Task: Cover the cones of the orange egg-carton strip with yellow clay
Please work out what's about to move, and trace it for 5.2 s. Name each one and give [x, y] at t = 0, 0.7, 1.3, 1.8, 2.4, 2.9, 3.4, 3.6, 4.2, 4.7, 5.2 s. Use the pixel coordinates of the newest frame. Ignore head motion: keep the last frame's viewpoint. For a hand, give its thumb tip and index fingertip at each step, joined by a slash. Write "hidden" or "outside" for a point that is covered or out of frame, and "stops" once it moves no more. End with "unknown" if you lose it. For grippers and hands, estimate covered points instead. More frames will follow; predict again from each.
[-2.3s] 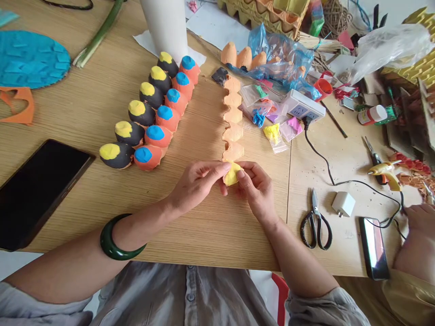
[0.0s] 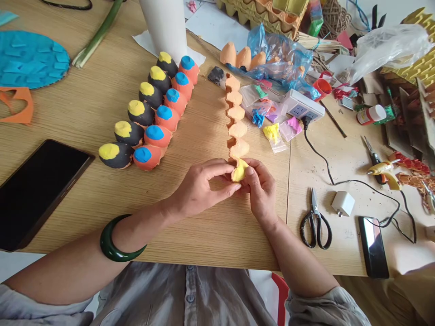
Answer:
orange egg-carton strip: [237, 128] [233, 127] [233, 127] [232, 127] [234, 130] [224, 123] stops
left hand: [238, 183]/[239, 180] [235, 181]/[242, 179] [235, 181]/[240, 180] [232, 188]/[248, 185] [236, 173]/[241, 185] [212, 162]/[201, 174] [230, 165]/[229, 155] [228, 174]/[233, 155] [230, 172]/[235, 154] [233, 174]/[235, 157] [229, 172]/[238, 158]
right hand: [245, 164]/[238, 163] [247, 165]/[239, 164] [245, 165]/[238, 165] [247, 163]/[241, 163] [256, 158]/[241, 163] [246, 161]/[235, 167] [254, 157]/[243, 164] [251, 158]/[242, 164] [249, 162]/[242, 164] [249, 162]/[242, 164] [256, 151]/[250, 156]

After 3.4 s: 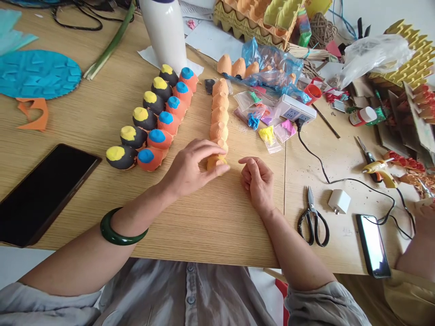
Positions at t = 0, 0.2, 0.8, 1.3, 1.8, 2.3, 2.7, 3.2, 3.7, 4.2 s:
left hand: [227, 163]/[226, 154] [225, 173]/[229, 155] [227, 171]/[232, 154] [230, 173]/[232, 157] [226, 171]/[234, 158] [225, 169]/[235, 155] [222, 163]/[229, 151] [222, 164]/[230, 154] [228, 170]/[235, 156] [228, 171]/[235, 166]
right hand: [249, 156]/[239, 164] [246, 157]/[238, 163] [245, 161]/[239, 163] [245, 161]/[239, 164] [251, 151]/[246, 156] [249, 149]/[244, 155] [249, 146]/[245, 156] [247, 147]/[242, 156] [248, 147]/[239, 156] [243, 167]/[239, 154]

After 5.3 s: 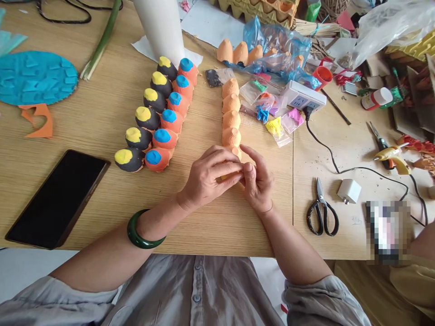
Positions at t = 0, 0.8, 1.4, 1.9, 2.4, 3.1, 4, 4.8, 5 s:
left hand: [243, 170]/[246, 169] [239, 163]/[241, 157] [237, 159]/[235, 163] [239, 163]/[242, 159] stops
right hand: [245, 164]/[237, 148] [242, 162]/[237, 165] [236, 168]/[236, 161] [241, 162]/[238, 168] [239, 161]/[238, 172] [239, 160]/[237, 173] [240, 158]/[239, 171] [240, 158]/[237, 165] [239, 159]/[236, 167]

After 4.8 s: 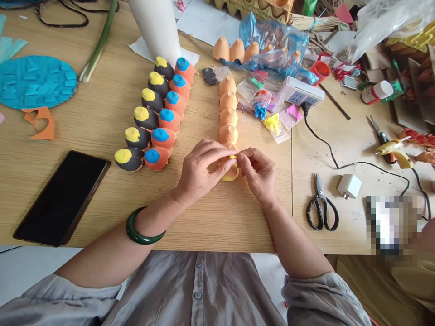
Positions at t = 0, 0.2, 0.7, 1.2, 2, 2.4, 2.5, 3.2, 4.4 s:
orange egg-carton strip: [228, 125] [228, 125] [228, 125] [228, 125] [228, 125] [228, 125] [228, 125] [228, 125] [194, 190]
small piece of yellow clay: [232, 158] [232, 158] [231, 158] [232, 158] [230, 158] [219, 161] [216, 162] [199, 166] hidden
left hand: [235, 158]/[239, 154] [235, 158]/[237, 156] [234, 157]/[237, 157] [234, 158]/[238, 157] [234, 156]/[233, 158] [225, 144]/[225, 141] [220, 141]/[223, 138] [215, 166]/[215, 160] [209, 249]/[207, 241]
right hand: [237, 154]/[235, 162] [236, 155]/[234, 163] [235, 155]/[235, 162] [236, 154]/[236, 162] [236, 154]/[236, 162] [240, 148]/[241, 155] [241, 147]/[241, 154] [240, 143]/[241, 149] [232, 254]/[230, 250]

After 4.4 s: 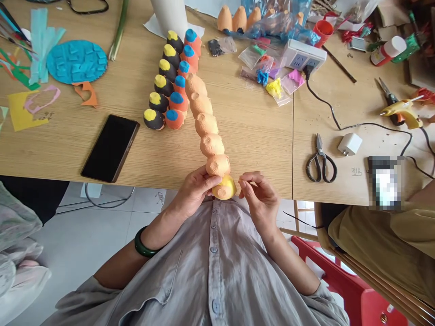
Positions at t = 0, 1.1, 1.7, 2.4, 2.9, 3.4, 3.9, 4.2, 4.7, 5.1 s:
orange egg-carton strip: [209, 135] [191, 120] [186, 123] [185, 123] [195, 121] [251, 79] [277, 75] [278, 78] [273, 81] [264, 81]
small piece of yellow clay: hidden hidden hidden hidden hidden hidden hidden [227, 120] [228, 126] [229, 130]
left hand: [222, 176]/[221, 178] [222, 176]/[219, 173] [219, 171]/[215, 168] [218, 168]/[214, 167] [217, 160]/[214, 166] [235, 112]/[232, 124] [234, 104]/[238, 105] [252, 130]/[242, 110] [250, 128]/[242, 125] [249, 132]/[236, 135]
right hand: [241, 182]/[239, 179] [233, 188]/[232, 184] [233, 188]/[230, 181] [234, 187]/[228, 180] [245, 174]/[240, 161] [248, 87]/[237, 96] [269, 79]/[261, 83] [271, 80]/[261, 86] [265, 81]/[257, 91] [267, 78]/[253, 92]

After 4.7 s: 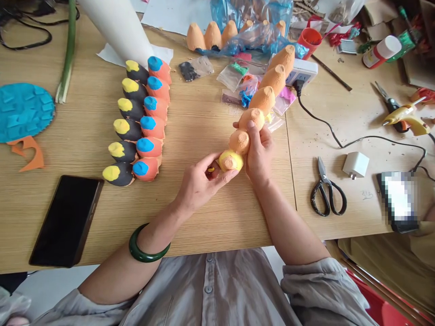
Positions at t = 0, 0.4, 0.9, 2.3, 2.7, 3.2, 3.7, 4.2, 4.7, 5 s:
orange egg-carton strip: [258, 109] [247, 111] [254, 112] [252, 108] [250, 100] [235, 104] [219, 115] [217, 138] [213, 138] [215, 144]
small piece of yellow clay: [211, 169] [212, 176] [213, 174] [214, 183] hidden hidden hidden hidden hidden hidden
left hand: [237, 171]/[229, 163] [237, 175]/[222, 179] [239, 180]/[224, 177] [242, 178]/[227, 186] [230, 165]/[217, 184] [232, 169]/[222, 182] [207, 142]/[210, 151] [213, 149]/[213, 149] [200, 136]/[202, 143] [213, 146]/[212, 141]
right hand: [249, 117]/[241, 123] [249, 114]/[236, 125] [251, 118]/[239, 122] [260, 115]/[240, 125] [252, 118]/[236, 120] [235, 132]/[230, 127] [227, 132]/[219, 134] [214, 139]/[230, 158] [212, 145]/[216, 149] [212, 154]/[228, 162]

